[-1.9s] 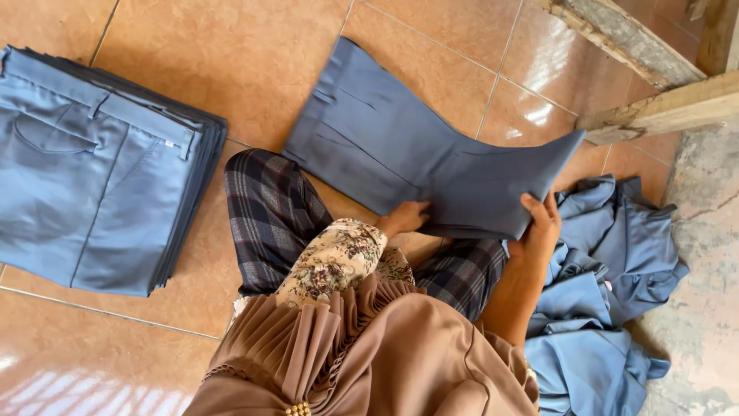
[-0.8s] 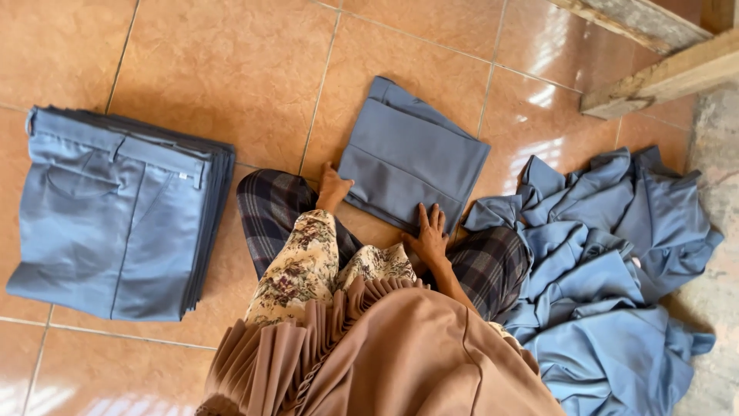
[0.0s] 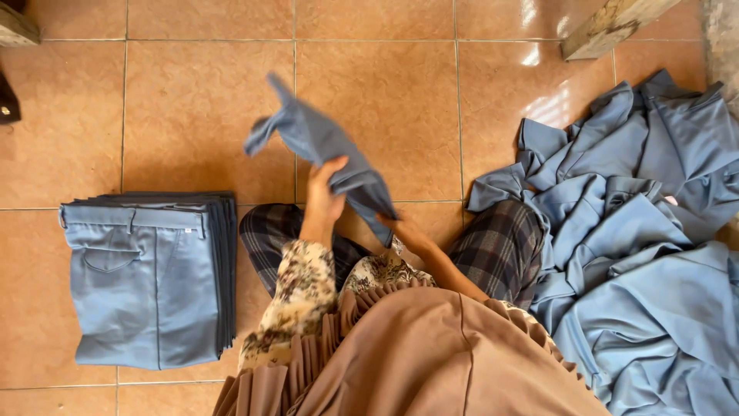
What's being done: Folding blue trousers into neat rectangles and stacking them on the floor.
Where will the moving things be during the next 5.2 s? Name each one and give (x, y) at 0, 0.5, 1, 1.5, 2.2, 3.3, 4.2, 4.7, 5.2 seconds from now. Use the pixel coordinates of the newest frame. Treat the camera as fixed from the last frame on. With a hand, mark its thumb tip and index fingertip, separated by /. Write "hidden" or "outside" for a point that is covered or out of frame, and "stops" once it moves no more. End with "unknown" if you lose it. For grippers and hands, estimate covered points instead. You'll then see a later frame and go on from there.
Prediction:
blue trousers: (327, 150) (399, 149) (392, 151) (393, 149) (395, 146) (389, 145) (362, 159) (93, 268) (158, 284)
left hand: (347, 159)/(336, 145) (378, 203)/(379, 220) (371, 202)/(351, 206) (363, 202)/(353, 205) (364, 195)/(348, 199) (381, 205)/(366, 208) (313, 193)/(303, 180) (120, 373)/(82, 374) (193, 359)/(169, 365)
right hand: (376, 218)/(374, 208) (410, 221)/(413, 213) (447, 192)/(456, 184) (454, 168)/(464, 167) (438, 180)/(442, 183) (393, 229)/(396, 231) (431, 135)/(433, 134) (154, 200)/(166, 180) (186, 242)/(201, 221)

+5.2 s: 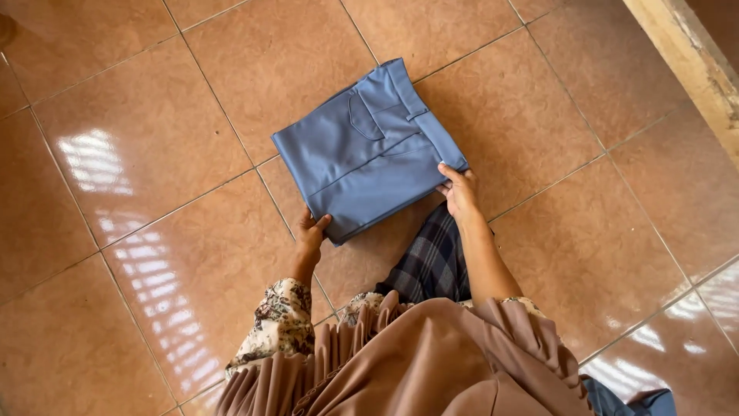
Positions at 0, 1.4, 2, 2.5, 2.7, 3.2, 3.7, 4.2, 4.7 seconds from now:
left hand: (328, 217)/(310, 198) (491, 172)/(494, 143) (590, 253)/(609, 230) (648, 382)/(673, 370) outside outside outside outside outside
right hand: (439, 163)/(454, 161) (495, 173)/(517, 148) (593, 259)/(625, 251) (660, 390)/(694, 402) outside outside outside outside outside

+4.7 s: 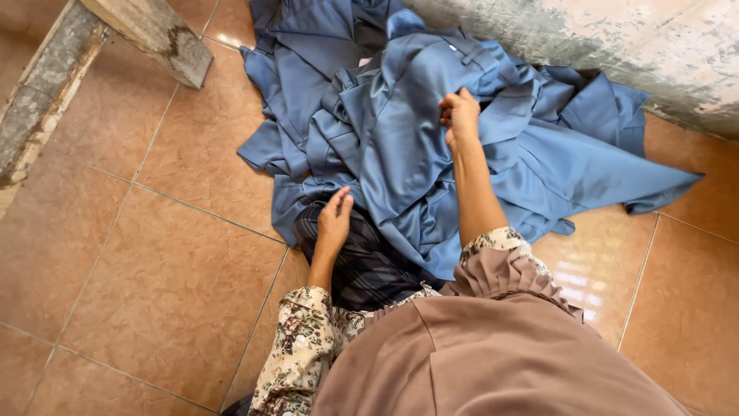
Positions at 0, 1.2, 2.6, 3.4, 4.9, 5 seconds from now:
blue trousers: (421, 133) (444, 161) (361, 185) (263, 256) outside (213, 415)
left hand: (350, 199)/(348, 187) (270, 204)/(255, 200) (186, 285)/(163, 294) outside outside outside
right hand: (442, 102)/(447, 88) (310, 150)/(312, 142) (220, 315)/(186, 300) (274, 311)/(240, 318) (284, 334)/(259, 338) (279, 325)/(255, 328)

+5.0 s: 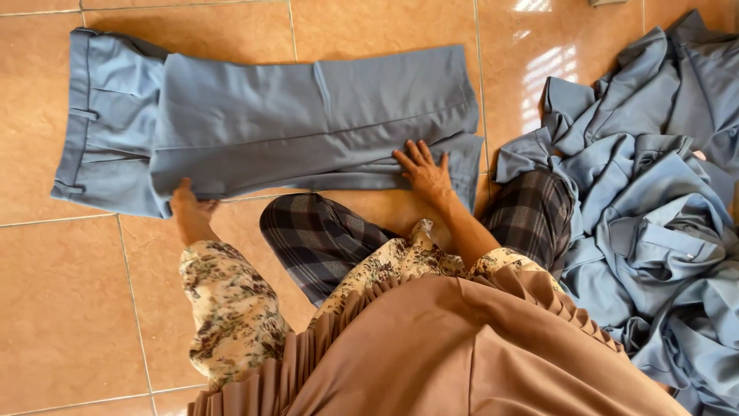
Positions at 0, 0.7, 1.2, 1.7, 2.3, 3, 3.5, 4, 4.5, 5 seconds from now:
blue trousers: (277, 127) (303, 111) (309, 99) (312, 98) (307, 97) (302, 112) (296, 115) (295, 108) (355, 110) (335, 115)
left hand: (181, 176)/(186, 193) (352, 181)/(349, 175) (356, 162)/(353, 158) (323, 139)/(319, 151) (323, 129)/(321, 144) (322, 167)/(313, 170) (318, 166)/(308, 166) (347, 158)/(342, 158) (407, 190)/(410, 152) (449, 220)/(453, 214)
right hand: (404, 174)/(395, 151) (468, 164)/(508, 137) (510, 123)/(526, 107) (497, 62)/(516, 54) (478, 58)/(493, 46) (492, 150)/(502, 143) (505, 147)/(511, 139) (486, 141)/(502, 137) (588, 125)/(594, 112) (409, 113)/(414, 83)

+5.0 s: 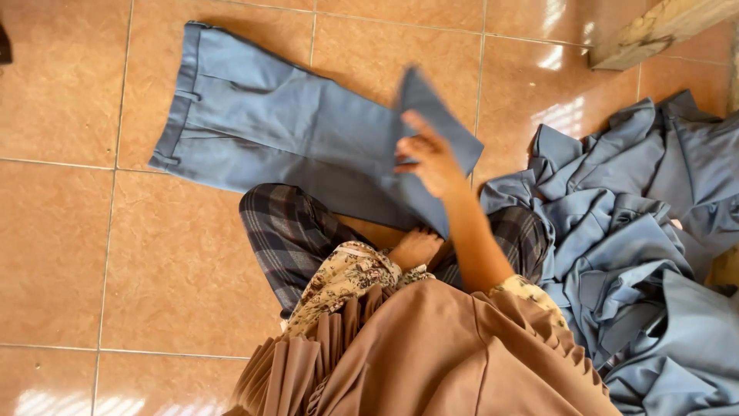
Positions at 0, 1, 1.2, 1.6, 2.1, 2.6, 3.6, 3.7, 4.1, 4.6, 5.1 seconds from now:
blue trousers: (329, 139) (304, 140) (299, 139) (397, 147) (395, 146) (401, 140) (405, 152) (407, 152) (357, 161) (391, 129) (407, 135)
left hand: (433, 247)/(437, 242) (311, 187)/(306, 155) (311, 186)/(304, 159) (402, 199)/(402, 172) (423, 250)/(424, 240) (346, 159)/(334, 148) (353, 192)/(333, 183) (361, 187)/(347, 185) (318, 191)/(320, 186) (439, 138)/(429, 119) (367, 197)/(355, 195)
right hand: (400, 144)/(407, 117) (427, 200)/(442, 190) (424, 196)/(432, 188) (523, 159)/(534, 143) (388, 151)/(397, 129) (410, 223)/(417, 198) (419, 218)/(441, 187) (408, 227)/(433, 188) (406, 233)/(395, 197) (397, 210)/(396, 203) (417, 218)/(441, 208)

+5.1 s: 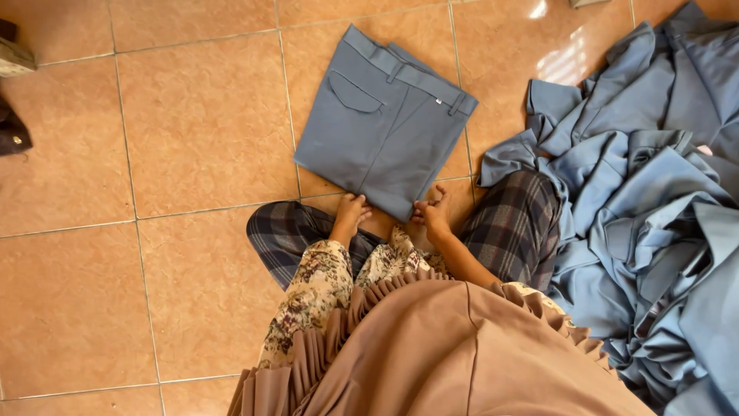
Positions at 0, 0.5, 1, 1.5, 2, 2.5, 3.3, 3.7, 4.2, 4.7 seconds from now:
blue trousers: (387, 125) (385, 122) (395, 134) (389, 154) (404, 138) (408, 135) (399, 135) (402, 137) (400, 133) (395, 163)
left hand: (364, 194)/(354, 195) (305, 164)/(291, 153) (328, 160)/(319, 156) (323, 145)/(317, 147) (317, 147)/(321, 153) (327, 180)/(323, 180) (319, 181)/(306, 185) (387, 207)/(370, 211) (404, 195)/(383, 203) (380, 210)/(368, 207)
right hand: (416, 203)/(439, 187) (410, 210)/(422, 191) (447, 163)/(460, 153) (453, 131)/(459, 132) (469, 145)/(473, 147) (440, 226)/(445, 226) (433, 194)/(438, 201) (464, 142)/(473, 132) (456, 163)/(466, 166) (468, 152)/(471, 153)

